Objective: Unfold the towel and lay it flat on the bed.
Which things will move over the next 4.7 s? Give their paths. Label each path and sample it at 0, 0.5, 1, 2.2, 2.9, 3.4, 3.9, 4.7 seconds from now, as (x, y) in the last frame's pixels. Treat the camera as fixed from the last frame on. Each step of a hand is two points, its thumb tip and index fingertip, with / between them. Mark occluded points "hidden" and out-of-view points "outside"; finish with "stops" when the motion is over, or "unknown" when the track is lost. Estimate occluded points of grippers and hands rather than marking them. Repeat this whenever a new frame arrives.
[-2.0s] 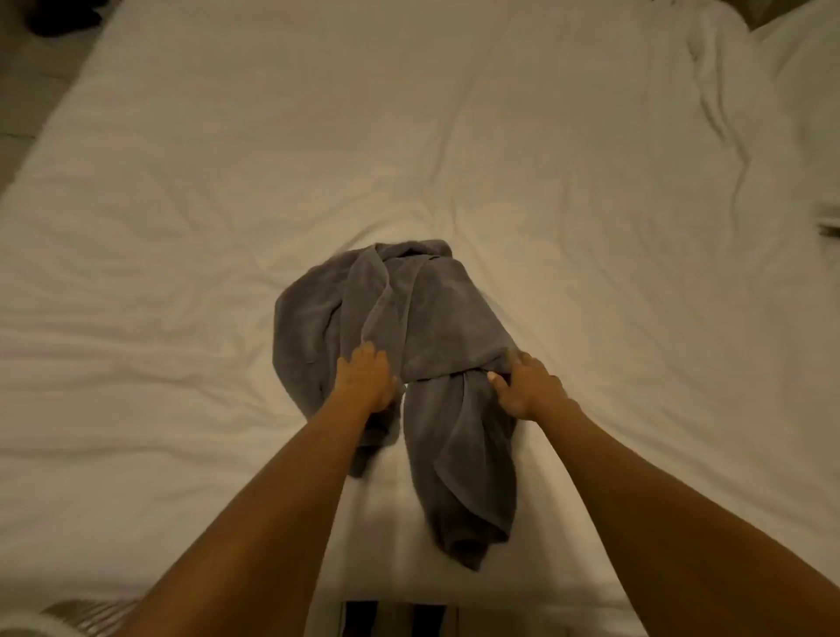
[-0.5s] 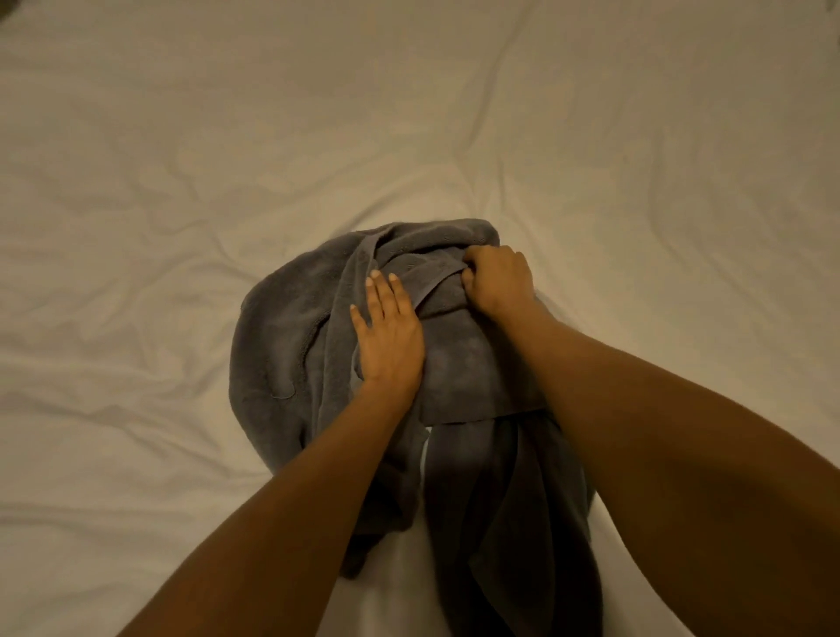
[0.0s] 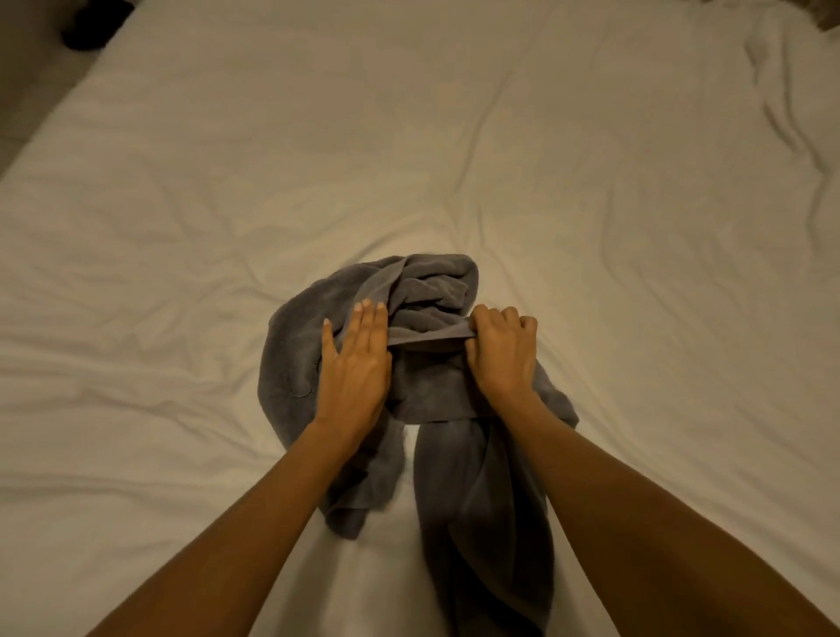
gray towel: (420, 374) (408, 396) (433, 316) (425, 384) (429, 386) (450, 379) (453, 371) (568, 123)
left hand: (383, 349)/(375, 315) (279, 371)/(265, 299) (188, 221)/(168, 156) (381, 461)/(364, 429) (355, 425)/(353, 385) (316, 405)/(325, 356) (309, 408)/(304, 358) outside
right hand: (472, 333)/(475, 326) (501, 361)/(503, 373) (697, 254)/(686, 275) (554, 453)/(550, 408) (586, 453)/(584, 399) (664, 458)/(644, 411) (707, 467)/(685, 435) outside

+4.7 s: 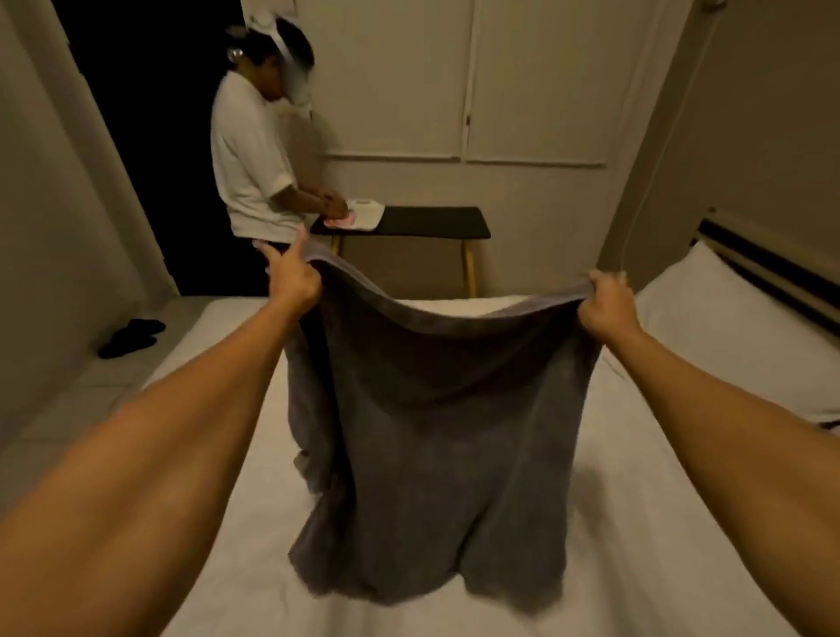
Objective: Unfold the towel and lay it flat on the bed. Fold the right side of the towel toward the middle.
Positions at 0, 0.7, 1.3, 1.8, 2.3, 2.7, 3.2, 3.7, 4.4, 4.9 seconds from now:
gray towel: (440, 447) (451, 411) (443, 566) (442, 553) (442, 581) (438, 630) outside outside stops
left hand: (300, 267)/(299, 229) (260, 455)/(265, 408) outside outside outside outside outside outside outside outside
right hand: (593, 305)/(585, 273) (664, 498)/(662, 454) outside outside outside outside outside outside outside outside

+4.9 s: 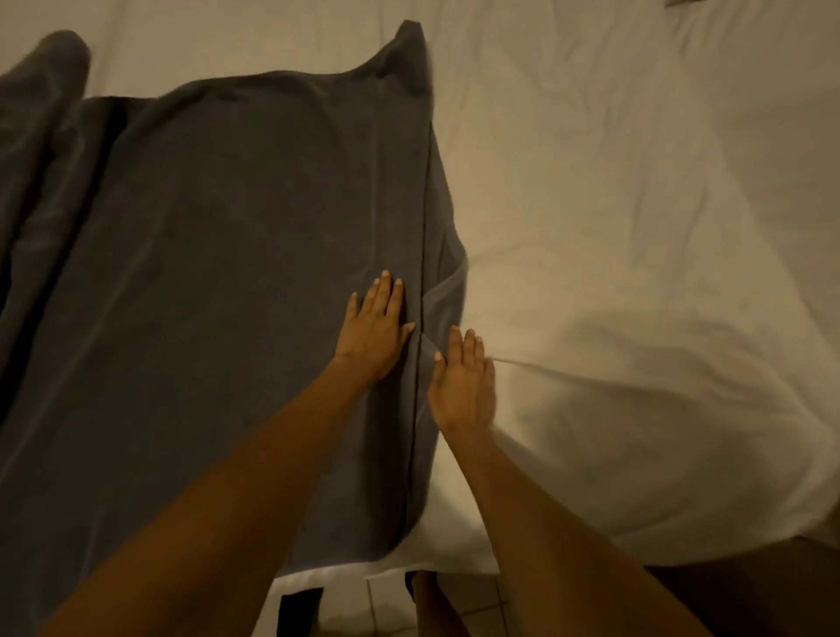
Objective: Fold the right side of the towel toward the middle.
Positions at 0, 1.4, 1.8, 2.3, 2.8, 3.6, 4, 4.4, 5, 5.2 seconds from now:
gray towel: (203, 315) (261, 255) (342, 240) (357, 261) (334, 266) (360, 241) (349, 244) (363, 228) (429, 207) (420, 217)
left hand: (411, 318)/(395, 276) (461, 232)/(477, 221) (555, 229)/(572, 209) (579, 257)/(581, 218) (559, 261)/(551, 215) (451, 109)/(459, 79) (443, 115)/(451, 91) (440, 106)/(457, 80) (528, 48)/(556, 11) (527, 70)/(543, 31)
right hand: (443, 353)/(459, 326) (520, 381)/(511, 384) (631, 402)/(630, 405) (628, 390)/(646, 375) (590, 360)/(616, 344) (510, 162)/(521, 145) (493, 161)/(514, 146) (506, 163)/(512, 161) (581, 137)/(577, 143) (564, 142)/(582, 128)

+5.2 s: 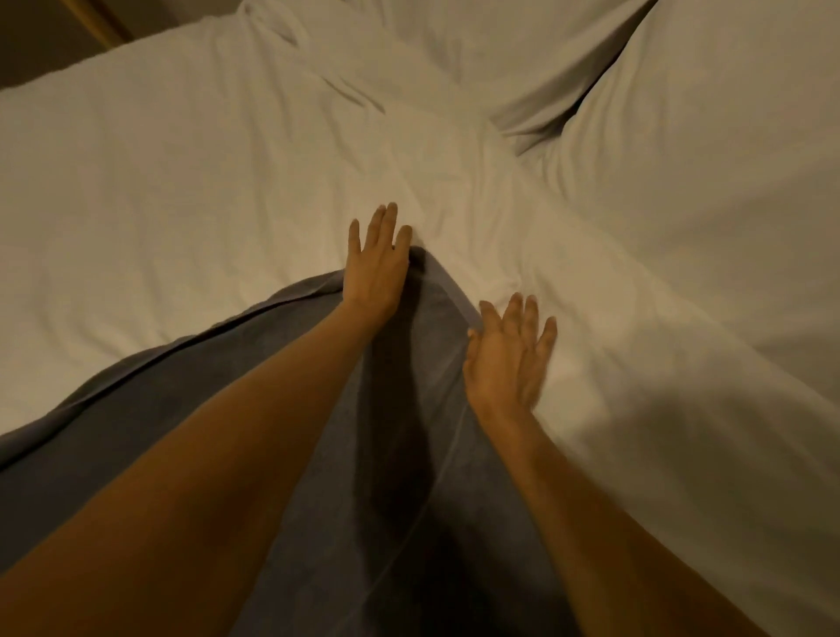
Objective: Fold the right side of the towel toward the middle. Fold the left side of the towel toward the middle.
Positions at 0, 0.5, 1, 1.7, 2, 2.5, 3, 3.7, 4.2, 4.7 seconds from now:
gray towel: (322, 486) outside outside outside outside outside outside outside outside outside
left hand: (403, 260)/(404, 219) (413, 330)/(389, 288) (280, 554)/(253, 490) outside outside outside outside outside unknown
right hand: (476, 327)/(491, 301) (438, 372)/(456, 331) (369, 582)/(386, 506) outside outside outside outside outside unknown

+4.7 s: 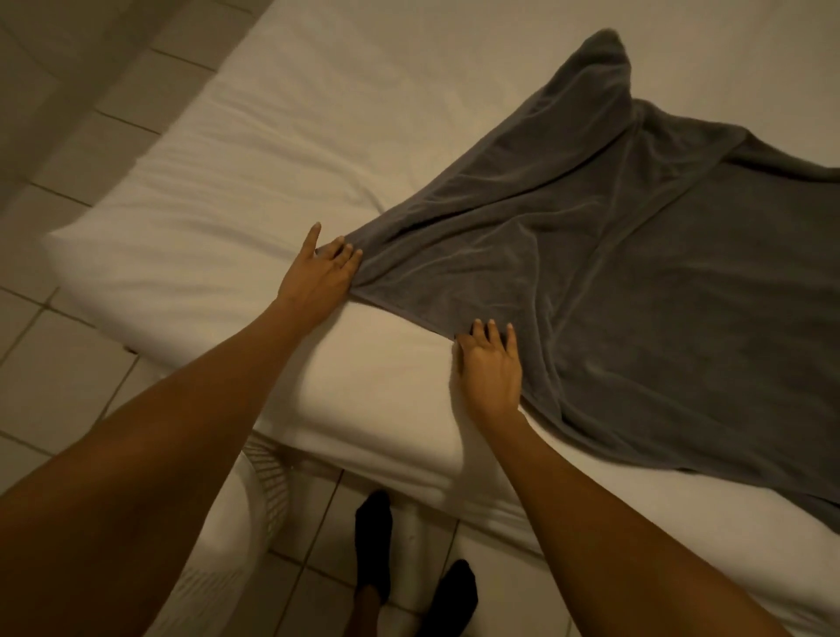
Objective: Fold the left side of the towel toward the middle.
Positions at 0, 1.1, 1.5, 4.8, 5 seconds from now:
gray towel: (669, 302) (652, 280) (652, 264) hidden (590, 212)
left hand: (341, 272)/(358, 240) (259, 326)/(268, 287) (328, 215)/(337, 187) unknown
right hand: (463, 351)/(466, 339) (403, 350)/(413, 353) (431, 279)/(455, 259) unknown

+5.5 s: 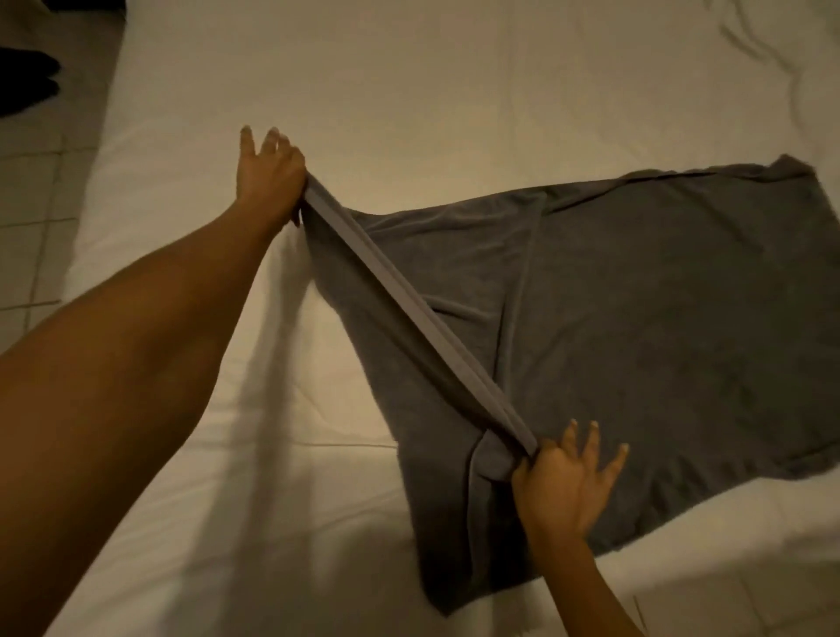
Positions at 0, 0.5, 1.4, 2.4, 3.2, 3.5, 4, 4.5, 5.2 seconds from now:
gray towel: (577, 348) (654, 339) (729, 343) (731, 328) (668, 316) stops
left hand: (288, 200)/(287, 153) (521, 161)/(522, 114) (816, 137)/(835, 94) (827, 160)/outside (829, 239)/(818, 211) (821, 239)/(811, 212) outside/(828, 245) outside outside/(781, 403)
right hand: (523, 456)/(538, 461) (683, 425)/(691, 414) outside outside outside outside outside outside outside

